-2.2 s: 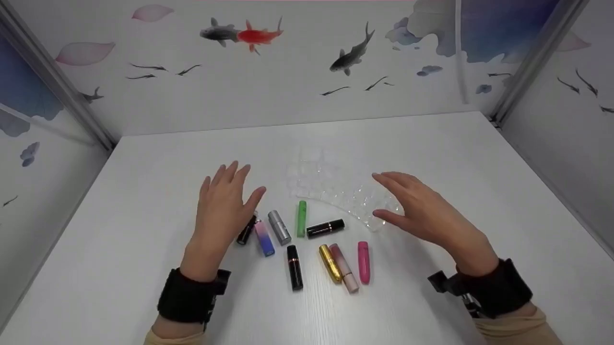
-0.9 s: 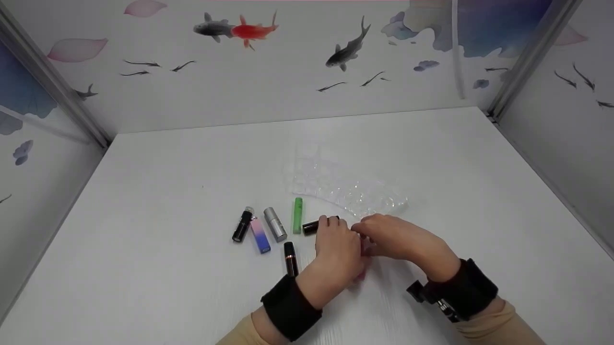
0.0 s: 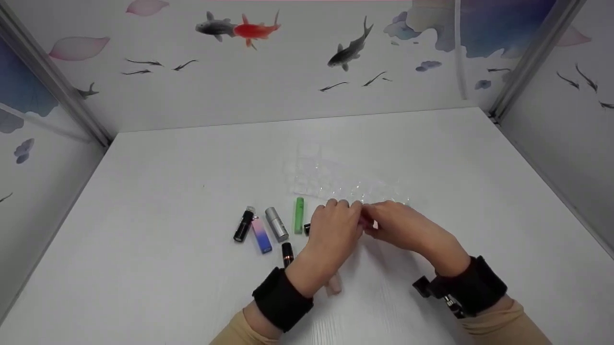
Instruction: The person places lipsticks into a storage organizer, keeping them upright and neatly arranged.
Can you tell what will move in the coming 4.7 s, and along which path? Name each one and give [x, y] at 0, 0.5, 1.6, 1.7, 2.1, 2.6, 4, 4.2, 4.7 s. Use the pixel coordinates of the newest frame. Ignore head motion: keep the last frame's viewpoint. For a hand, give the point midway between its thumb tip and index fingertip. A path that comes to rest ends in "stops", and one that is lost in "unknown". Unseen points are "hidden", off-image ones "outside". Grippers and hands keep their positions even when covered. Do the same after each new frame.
bright pink lipstick: [366, 222] [365, 193] [373, 198] [374, 200] [374, 204] stops
left hand: [362, 220] [370, 194] [373, 205] [373, 206] [373, 209] [373, 211] [372, 217] [371, 215] [337, 195]
right hand: [371, 228] [370, 204] [376, 198] [377, 198] [379, 200] [378, 202] [376, 207] [376, 208] [371, 200]

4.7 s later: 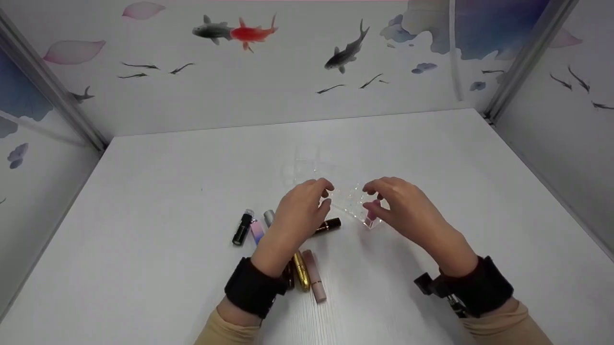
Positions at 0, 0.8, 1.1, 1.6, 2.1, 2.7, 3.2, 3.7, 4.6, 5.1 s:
black lipstick with gold band: [324, 226] [324, 226] [325, 225] [326, 227] [329, 224] [342, 208] [356, 184] [385, 176] [400, 187] [395, 191]
left hand: [336, 196] [317, 221] [318, 224] unknown
right hand: [370, 202] [343, 224] [346, 224] [343, 224] [344, 220] [352, 211] [364, 187] [381, 175] [393, 183] [390, 187]

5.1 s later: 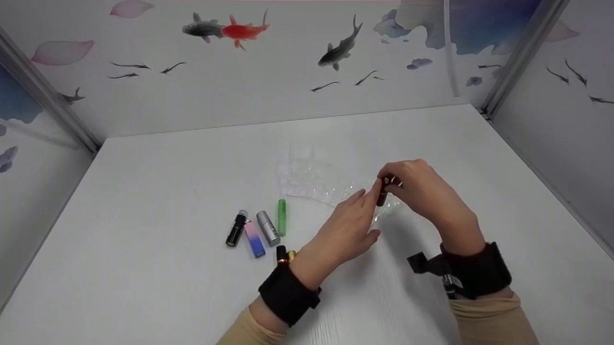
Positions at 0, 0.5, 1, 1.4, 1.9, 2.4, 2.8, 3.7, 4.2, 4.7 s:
left hand: [382, 208] [382, 211] [382, 213] [381, 213] [382, 214] [383, 215] [385, 217] [384, 216] [358, 208] [320, 236]
right hand: [384, 186] [384, 188] [383, 192] [383, 193] [383, 192] [384, 192] [384, 192] [384, 193] [382, 175] [354, 212]

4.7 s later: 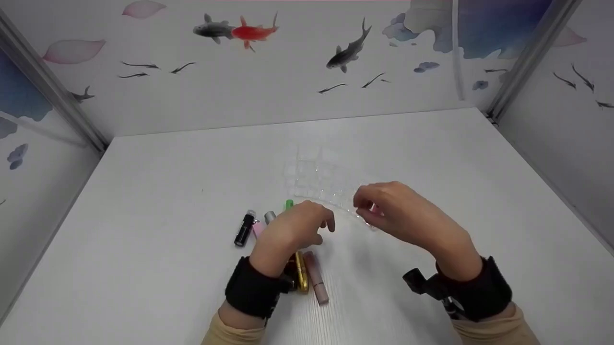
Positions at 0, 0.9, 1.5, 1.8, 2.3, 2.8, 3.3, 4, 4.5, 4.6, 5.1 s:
nude pink lipstick: [316, 278] [315, 276] [325, 267] [331, 248] [346, 207] [361, 183] [364, 187] [366, 192] stops
left hand: [329, 237] [315, 252] [319, 253] [327, 245] [353, 211] [362, 187] [365, 187] [367, 194] [366, 199] stops
right hand: [363, 213] [334, 278] [346, 272] [353, 246] [352, 210] [361, 184] [367, 181] [370, 185] [371, 189] stops

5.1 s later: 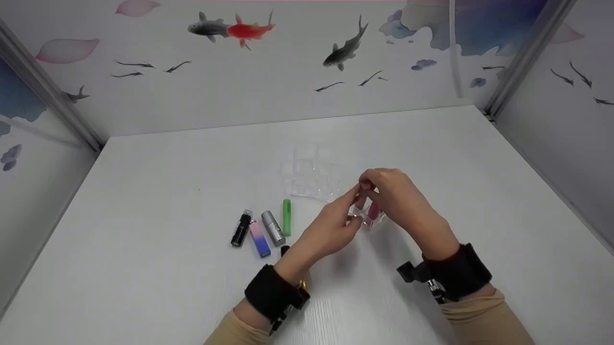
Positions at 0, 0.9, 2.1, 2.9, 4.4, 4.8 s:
gold lipstick: [302, 283] [302, 283] [302, 283] [302, 283] [310, 268] [316, 260]
left hand: [363, 200] [366, 202] [372, 207] [321, 216] [312, 252] [317, 247]
right hand: [367, 190] [366, 191] [370, 192] [357, 196] [315, 271] [322, 262]

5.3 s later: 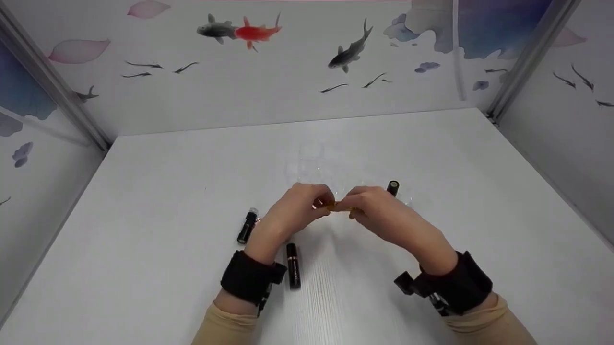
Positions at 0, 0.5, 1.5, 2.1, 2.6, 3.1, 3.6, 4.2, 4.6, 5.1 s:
gold lipstick: [335, 206] [351, 176] [357, 182] [355, 189] [355, 193] [355, 195] [355, 195] [357, 196] [356, 198] hidden
left hand: [337, 210] [350, 181] [354, 191] [352, 201] [352, 203] [353, 205] [354, 207] [354, 207] [352, 203] [313, 220]
right hand: [349, 214] [355, 179] [361, 178] [359, 184] [357, 187] [356, 189] [358, 189] [360, 189] [359, 188] [337, 199]

